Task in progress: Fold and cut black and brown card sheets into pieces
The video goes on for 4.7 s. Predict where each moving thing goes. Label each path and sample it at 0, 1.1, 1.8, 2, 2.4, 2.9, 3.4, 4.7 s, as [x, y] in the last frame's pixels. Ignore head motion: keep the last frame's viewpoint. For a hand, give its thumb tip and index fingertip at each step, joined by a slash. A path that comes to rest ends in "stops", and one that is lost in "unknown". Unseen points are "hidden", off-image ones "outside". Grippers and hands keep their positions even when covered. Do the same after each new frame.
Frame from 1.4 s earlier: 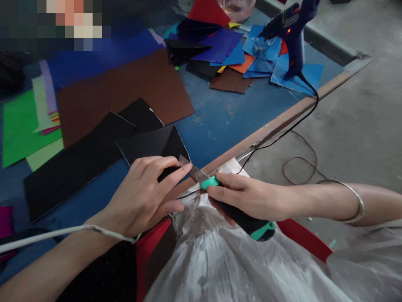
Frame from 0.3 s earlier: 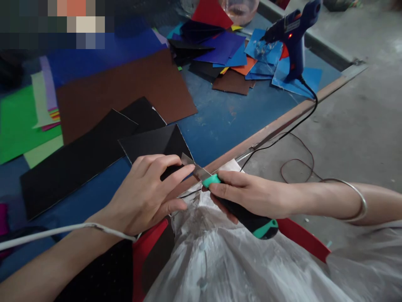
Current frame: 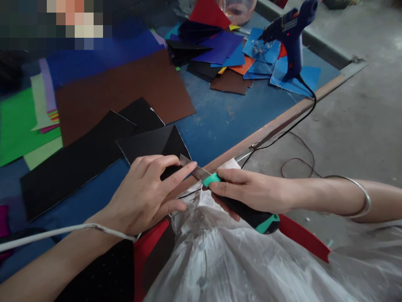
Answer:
green and black utility knife: [231, 198] [232, 200] [235, 200] [239, 203] [253, 189] [250, 188] [229, 152] [147, 112]
creased black card square: [155, 151] [156, 152] [154, 153] [155, 154] [155, 153] [154, 152] [157, 169] [140, 160]
left hand: [186, 201]/[196, 162] [183, 194]/[194, 166] [181, 196]/[192, 169] [178, 193]/[187, 169] [182, 180]/[187, 164] [191, 155]/[194, 163] [160, 133]/[162, 137] [120, 135]/[128, 136]
right hand: [206, 184]/[220, 198] [207, 185]/[220, 199] [209, 185]/[223, 198] [215, 188]/[229, 204] [238, 174]/[245, 191] [237, 173]/[239, 192] [201, 165]/[207, 145] [124, 148]/[123, 113]

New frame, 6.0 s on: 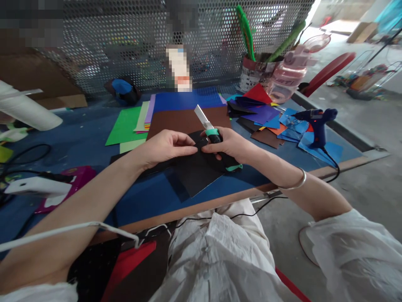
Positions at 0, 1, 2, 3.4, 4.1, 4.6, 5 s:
green and black utility knife: [217, 141] [228, 168] [250, 232] [233, 236] [233, 234] [232, 234] [227, 233]
creased black card square: [196, 164] [186, 163] [209, 168] [211, 176] [209, 176] [208, 178] [206, 180]
left hand: [198, 151]/[197, 151] [196, 144]/[193, 128] [210, 187]/[213, 186] [205, 191]/[205, 199] [208, 198]/[203, 209] [205, 201]/[209, 205] [203, 206]/[207, 212]
right hand: [200, 150]/[202, 137] [210, 171]/[216, 174] [238, 209]/[240, 231] [228, 218]/[225, 234] [229, 216]/[226, 232] [226, 217]/[225, 233] [223, 220]/[223, 235]

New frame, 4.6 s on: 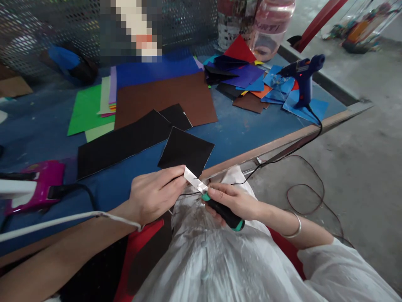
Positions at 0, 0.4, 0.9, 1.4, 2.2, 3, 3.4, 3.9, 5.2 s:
green and black utility knife: [214, 202] [211, 202] [209, 198] [211, 197] [210, 196] [209, 195] [210, 195] [207, 203] [206, 197]
left hand: [185, 177]/[189, 180] [183, 183]/[188, 187] [182, 185]/[188, 186] [184, 183]/[189, 186] [182, 185]/[191, 186] [182, 185]/[193, 186] [183, 185]/[191, 186] [183, 185]/[188, 189] [184, 185]/[187, 186]

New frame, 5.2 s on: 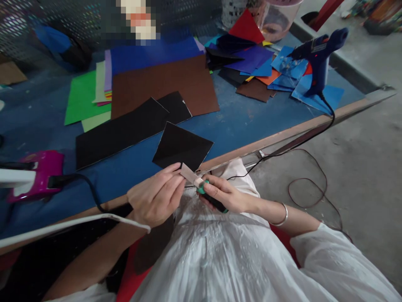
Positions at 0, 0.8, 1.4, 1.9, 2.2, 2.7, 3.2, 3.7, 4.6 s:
green and black utility knife: [205, 190] [210, 190] [259, 106] [235, 64] [250, 82] stops
creased black card square: [182, 150] [182, 150] [170, 138] [137, 108] [135, 103] [132, 110] [135, 104] [71, 49] [121, 99]
left hand: [182, 177]/[186, 178] [183, 179]/[188, 177] [149, 152]/[156, 148] [119, 95]/[116, 99] [117, 89]/[120, 91] [124, 102]/[124, 106] [110, 97]/[115, 103] [104, 105]/[109, 101] [123, 106]/[112, 89]
right hand: [203, 185]/[205, 198] [208, 185]/[212, 197] [243, 109]/[241, 103] [223, 69]/[221, 61] [117, 78]/[123, 78] [122, 94]/[135, 102] [121, 51]/[143, 72] [113, 60]/[143, 92] [152, 104]/[148, 106]

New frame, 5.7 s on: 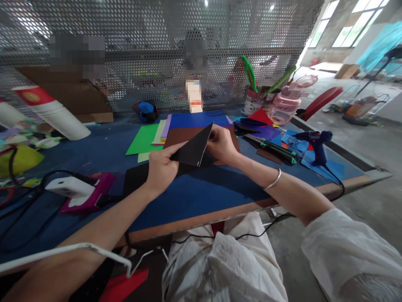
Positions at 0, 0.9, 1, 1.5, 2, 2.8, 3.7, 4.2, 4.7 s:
creased black card square: [195, 148] [177, 129] [177, 130] [185, 139] [183, 140] [184, 140] [185, 140] [189, 143] [194, 135]
left hand: [176, 161]/[192, 148] [183, 140]/[182, 143] [182, 141]/[182, 143] [190, 146]/[188, 148] [183, 145]/[173, 157] [182, 147]/[181, 152] [182, 147]/[182, 152] [187, 149]/[188, 154] [174, 134]/[180, 142]
right hand: [197, 139]/[204, 143] [205, 130]/[206, 135] [202, 132]/[206, 140] [195, 141]/[201, 144] [201, 142]/[205, 147] [218, 148]/[206, 155] [214, 145]/[201, 137] [206, 148]/[199, 139] [209, 136]/[205, 140]

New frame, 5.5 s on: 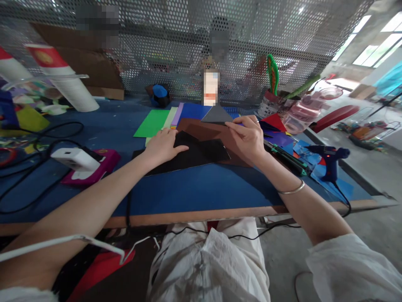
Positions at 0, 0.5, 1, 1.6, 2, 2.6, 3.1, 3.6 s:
creased black card square: [217, 116] [211, 122] [213, 121] [211, 132] stops
flat black card square: [185, 147] [181, 148] [184, 133] [198, 142] [259, 100] [286, 118] [268, 120] [277, 131]
left hand: [187, 147]/[177, 133] [182, 146]/[177, 132] [181, 127]/[180, 127] [195, 135]/[189, 137] [191, 142]/[187, 132] [189, 156]/[182, 141] [192, 161]/[189, 148] [194, 164]/[195, 150]
right hand: [231, 126]/[223, 125] [228, 131]/[216, 131] [233, 130]/[221, 126] [210, 141]/[215, 153] [268, 109]/[262, 108] [293, 122]/[291, 117] [256, 122]/[254, 117] [216, 165]/[220, 149]

